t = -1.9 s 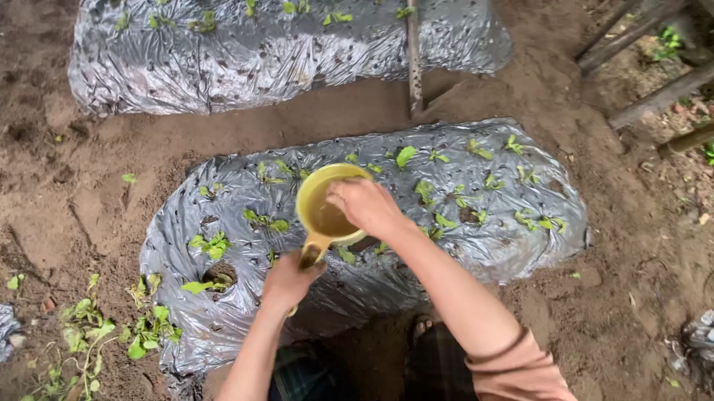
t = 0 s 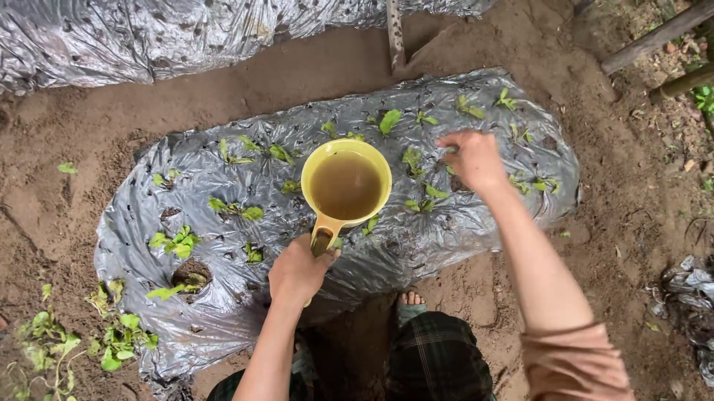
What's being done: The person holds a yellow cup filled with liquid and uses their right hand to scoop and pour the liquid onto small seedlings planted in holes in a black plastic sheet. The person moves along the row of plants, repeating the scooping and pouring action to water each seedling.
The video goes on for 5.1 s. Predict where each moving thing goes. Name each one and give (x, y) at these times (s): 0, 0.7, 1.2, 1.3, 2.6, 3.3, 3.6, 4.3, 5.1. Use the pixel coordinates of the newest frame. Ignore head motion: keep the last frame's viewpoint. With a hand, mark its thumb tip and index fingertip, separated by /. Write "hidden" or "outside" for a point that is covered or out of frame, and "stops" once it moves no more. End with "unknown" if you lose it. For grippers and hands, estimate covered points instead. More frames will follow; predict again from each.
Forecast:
yellow plastic dipper cup with handle: (346, 183) (371, 185) (353, 182) (352, 180) (344, 181) (346, 184) (344, 184) (342, 185) (348, 186)
left hand: (335, 252)/(319, 249) (352, 255)/(336, 247) (341, 251)/(321, 256) (336, 252)/(319, 250) (332, 182)/(335, 184) (337, 180)/(343, 179) (348, 180)/(354, 184) (353, 192)/(363, 182) (130, 235)/(123, 215)
right hand: (457, 157)/(455, 153) (366, 190)/(361, 187) (408, 90)/(403, 86) (453, 112)/(454, 112) (376, 197)/(373, 188) (379, 197)/(381, 179) (377, 199)/(380, 178) (372, 200)/(376, 181) (377, 199)/(381, 185)

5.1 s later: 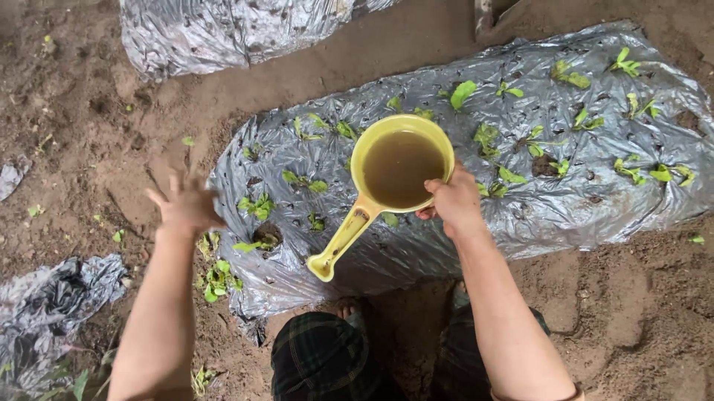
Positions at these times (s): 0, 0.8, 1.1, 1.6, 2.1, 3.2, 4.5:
yellow plastic dipper cup with handle: (402, 164) (388, 170) (394, 168) (389, 169) (387, 170) (399, 166) (418, 177)
left hand: (218, 197)/(215, 181) (321, 143)/(352, 110) (198, 144)/(188, 126) (394, 187)/(398, 174) (374, 186)/(384, 166) (391, 218)/(379, 219) (403, 237)/(395, 214)
right hand: (429, 178)/(437, 165) (417, 182)/(430, 159) (422, 179)/(437, 158) (416, 183)/(430, 159) (411, 182)/(425, 160) (428, 177)/(441, 156) (405, 177)/(411, 179)

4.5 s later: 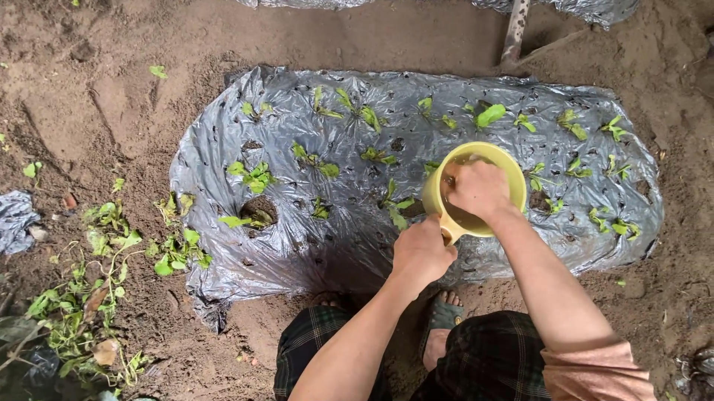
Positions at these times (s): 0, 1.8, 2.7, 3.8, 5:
left hand: (452, 248)/(436, 221) (445, 241)/(429, 216) (447, 243)/(431, 217) (453, 247)/(440, 233) (450, 249)/(441, 238)
right hand: (446, 185)/(449, 188) (394, 125)/(393, 93) (451, 185)/(444, 165) (449, 207)/(434, 196) (395, 185)/(367, 176)

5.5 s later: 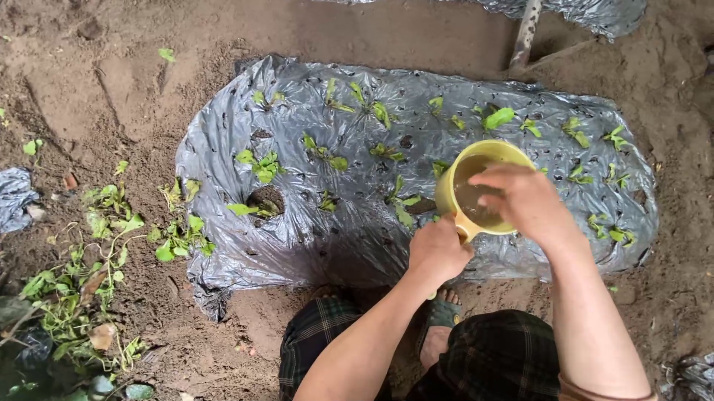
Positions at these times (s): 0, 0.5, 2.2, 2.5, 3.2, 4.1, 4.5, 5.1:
yellow plastic dipper cup with handle: (488, 188) (500, 198) (495, 186) (458, 155) (438, 144) (417, 140) (422, 148) (454, 166)
left hand: (469, 247)/(454, 228) (473, 257)/(460, 242) (470, 248)/(459, 227) (447, 221)/(435, 201) (428, 211)/(402, 185) (412, 211)/(387, 186) (417, 216)/(391, 189) (441, 235)/(419, 205)
right hand: (477, 202)/(461, 186) (440, 179)/(431, 178) (621, 123)/(621, 115) (557, 109)/(553, 113) (425, 170)/(413, 168) (486, 193)/(484, 186) (499, 179)/(500, 163) (463, 169)/(458, 150)

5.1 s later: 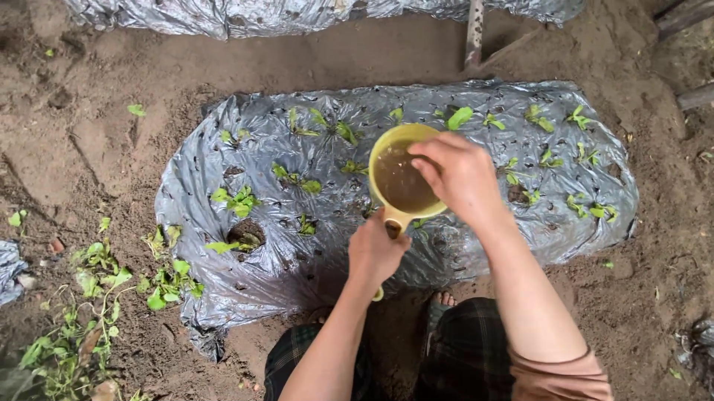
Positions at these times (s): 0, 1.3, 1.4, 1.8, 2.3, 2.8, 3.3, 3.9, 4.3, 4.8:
yellow plastic dipper cup with handle: (414, 172) (446, 188) (446, 188) (447, 187) (430, 192) (430, 184) (426, 179) (424, 175) (438, 177) (429, 172)
left hand: (411, 240)/(389, 213) (434, 250)/(417, 225) (434, 250)/(417, 224) (437, 249)/(424, 236) (424, 250)/(408, 231) (425, 248)/(402, 221) (418, 241)/(405, 228) (420, 237)/(400, 217) (428, 238)/(403, 213) (423, 234)/(405, 219)
right hand: (415, 174)/(407, 157) (437, 209)/(425, 187) (448, 184)/(441, 165) (477, 113)/(488, 96) (331, 179)/(316, 145) (419, 186)/(411, 165) (611, 98)/(630, 100) (433, 188)/(429, 180) (463, 153)/(456, 142) (600, 180)/(597, 209)

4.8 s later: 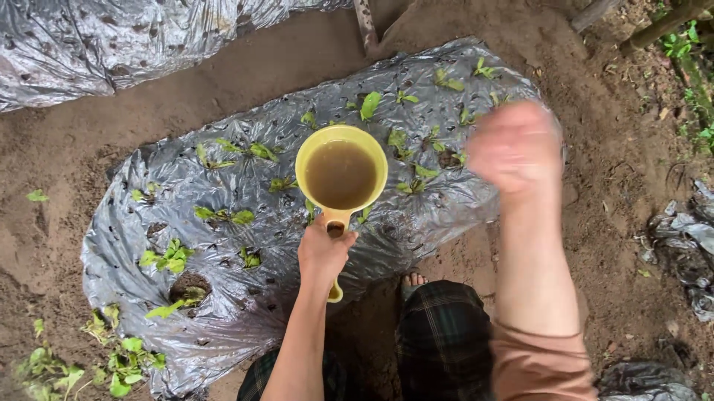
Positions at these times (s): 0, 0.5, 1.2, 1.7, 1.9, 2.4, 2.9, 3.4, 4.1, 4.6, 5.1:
yellow plastic dipper cup with handle: (341, 169) (350, 172) (371, 175) (373, 164) (372, 161) (374, 138) (325, 145) (323, 156) (375, 116) (417, 114) (397, 125)
left hand: (354, 232)/(336, 222) (363, 234)/(337, 218) (379, 237)/(355, 217) (381, 223)/(363, 207) (384, 218)/(365, 202) (384, 201)/(367, 193) (351, 188)/(342, 193) (358, 195)/(353, 203) (411, 174)/(402, 174) (435, 165)/(424, 162) (421, 174)/(405, 172)
right hand: (477, 133)/(483, 162) (414, 180)/(413, 165) (376, 183)/(373, 178) (260, 161)/(240, 143) (301, 141)/(285, 118) (417, 124)/(419, 110) (414, 109)/(408, 96) (399, 108)/(389, 101) (442, 75)/(435, 64) (412, 120)/(413, 131) (420, 94)/(412, 90)

